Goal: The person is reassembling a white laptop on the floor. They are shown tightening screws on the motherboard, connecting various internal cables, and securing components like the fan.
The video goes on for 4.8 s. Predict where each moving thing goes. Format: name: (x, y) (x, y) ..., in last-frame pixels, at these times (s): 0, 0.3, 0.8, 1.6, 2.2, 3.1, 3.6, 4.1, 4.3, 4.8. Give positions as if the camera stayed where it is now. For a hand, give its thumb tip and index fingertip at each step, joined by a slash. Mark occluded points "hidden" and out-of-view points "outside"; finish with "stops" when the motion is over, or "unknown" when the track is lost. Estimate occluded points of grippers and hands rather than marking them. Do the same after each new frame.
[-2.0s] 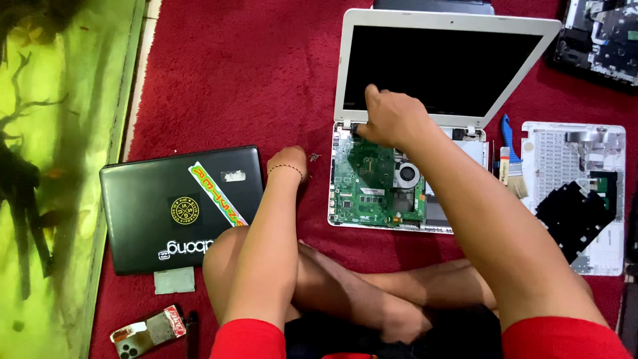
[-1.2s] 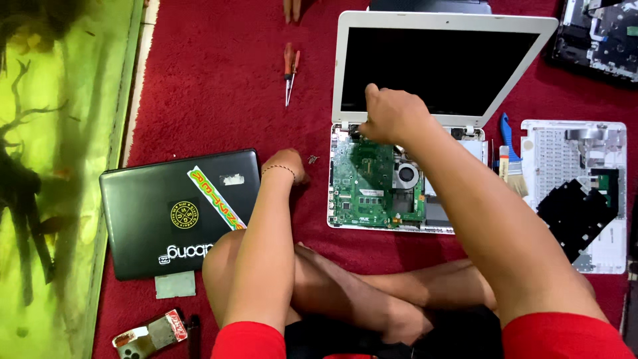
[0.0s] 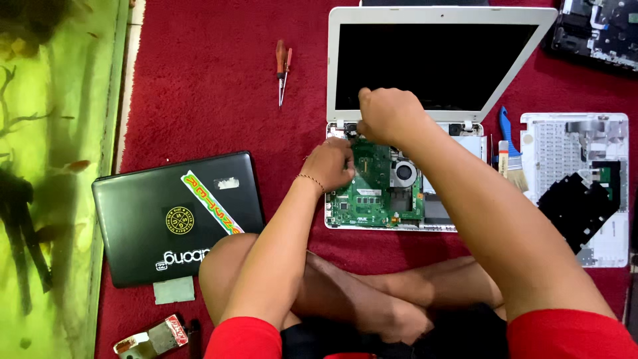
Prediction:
left hand: (353, 168)/(349, 167) (354, 170)/(351, 169) (352, 168)/(349, 169) (335, 150)/(334, 152) (328, 155)/(327, 157) (327, 159)/(326, 162) (329, 159)/(329, 161) (331, 161)/(331, 164) (330, 160)/(331, 162) (329, 154)/(327, 159)
right hand: (356, 124)/(374, 109) (362, 122)/(378, 113) (351, 123)/(375, 107) (371, 126)/(383, 122) (370, 127)/(384, 122) (368, 121)/(367, 105) (363, 124)/(366, 109) (358, 126)/(365, 110) (366, 133)/(366, 111) (374, 131)/(376, 119)

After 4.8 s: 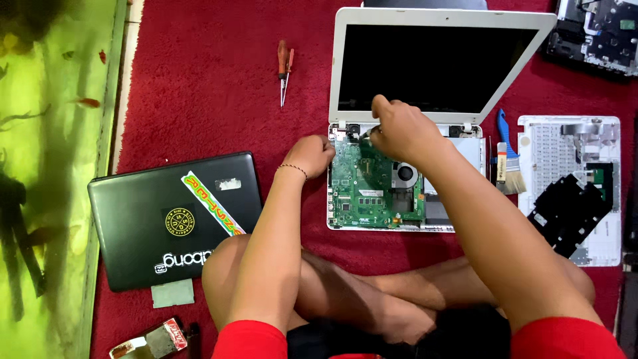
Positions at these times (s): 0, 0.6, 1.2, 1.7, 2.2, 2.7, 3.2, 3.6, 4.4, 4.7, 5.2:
black and silver precision screwdriver: (370, 133) (401, 135) (396, 134) (408, 143) (415, 144) (418, 152) (400, 143) (367, 140) (365, 140) (365, 139) (339, 142)
left hand: (332, 154)/(329, 160) (329, 154)/(330, 154) (332, 124)/(334, 125) (349, 127)/(344, 126) (363, 134)/(361, 121) (363, 139)/(363, 128) (331, 151)/(330, 149) (330, 150)/(327, 148) (321, 148)/(326, 146) (320, 148)/(323, 146) (324, 149)/(330, 151)
right hand: (378, 132)/(380, 119) (398, 141)/(406, 131) (397, 133)/(404, 128) (428, 149)/(434, 147) (436, 152)/(442, 150) (433, 156)/(440, 153) (393, 144)/(401, 136) (364, 142)/(371, 135) (361, 142)/(368, 136) (360, 142)/(367, 136) (343, 147)/(350, 136)

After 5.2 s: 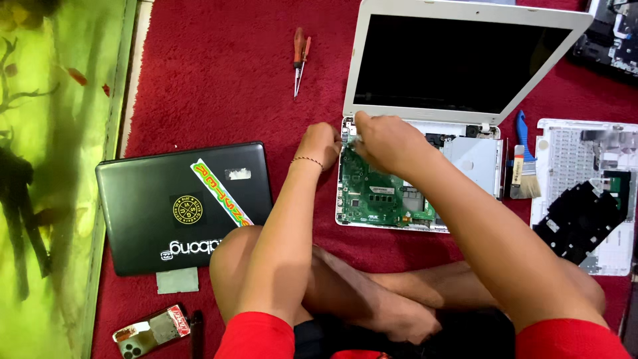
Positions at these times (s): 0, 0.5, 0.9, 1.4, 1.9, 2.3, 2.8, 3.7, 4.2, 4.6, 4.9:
left hand: (337, 144)/(342, 147) (327, 132)/(333, 127) (331, 129)/(333, 126) (333, 126)/(333, 121) (337, 123)/(337, 117) (335, 122)/(334, 113) (335, 119)/(337, 111) (334, 117)/(336, 109) (337, 118)/(339, 114) (339, 123)/(341, 115) (337, 123)/(339, 115)
right hand: (358, 144)/(365, 133) (345, 141)/(351, 124) (348, 131)/(351, 134) (350, 135)/(352, 135) (354, 130)/(356, 129) (352, 132)/(355, 128) (351, 133)/(358, 127) (349, 130)/(361, 126) (356, 132)/(362, 125) (345, 141)/(359, 120) (351, 141)/(358, 119)

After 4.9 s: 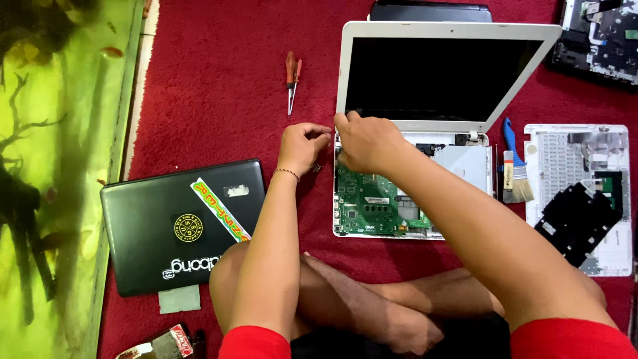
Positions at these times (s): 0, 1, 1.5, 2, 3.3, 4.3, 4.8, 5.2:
black and silver precision screwdriver: hidden hidden hidden (338, 145) (397, 149) stops
left hand: (328, 138)/(330, 130) (329, 136)/(332, 128) (330, 138)/(330, 129) (329, 139)/(331, 129) (339, 140)/(338, 132) (342, 144)/(340, 135) stops
right hand: (342, 154)/(348, 132) (350, 136)/(355, 135) (344, 153)/(351, 133) (342, 146)/(353, 144) (409, 145)/(422, 147) stops

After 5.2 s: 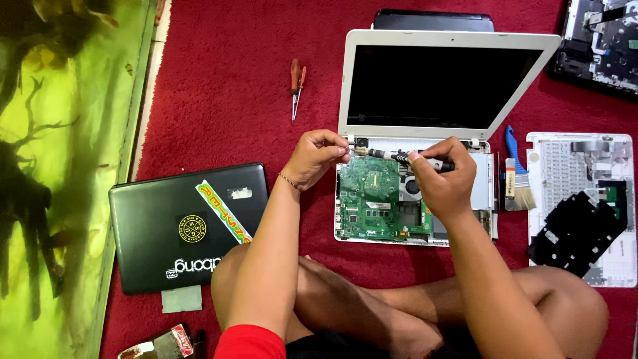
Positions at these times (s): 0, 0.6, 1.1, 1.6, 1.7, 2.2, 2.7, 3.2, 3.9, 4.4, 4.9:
black and silver precision screwdriver: (404, 158) (417, 154) (401, 145) (390, 143) (390, 143) (385, 144) (368, 147) stops
left hand: (346, 152)/(345, 143) (346, 156)/(349, 140) (355, 182)/(362, 167) (356, 182)/(364, 161) stops
right hand: (417, 152)/(427, 155) (414, 149)/(430, 146) (399, 146)/(407, 141) (388, 143)/(398, 137) (388, 143)/(399, 138) (383, 144)/(392, 140) (369, 137)/(383, 128) (367, 137)/(381, 131) (369, 136)/(383, 131) (368, 135)/(384, 130) (371, 138)/(381, 126)

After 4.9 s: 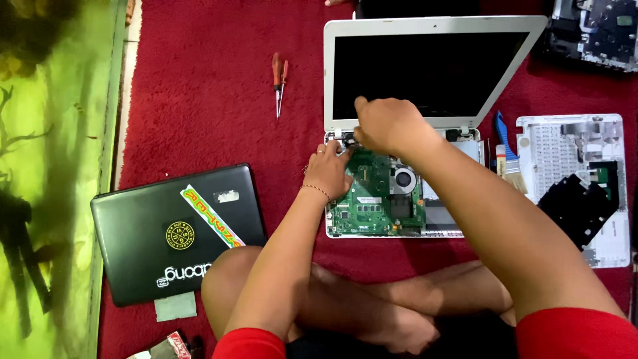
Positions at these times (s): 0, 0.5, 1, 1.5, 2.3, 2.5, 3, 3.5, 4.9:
left hand: (346, 177)/(351, 153) (344, 171)/(346, 155) (345, 171)/(346, 156) (343, 169)/(345, 156) (334, 164)/(339, 150) (335, 164)/(337, 150) (335, 163)/(343, 149) (328, 157)/(336, 144) (298, 158)/(304, 138)

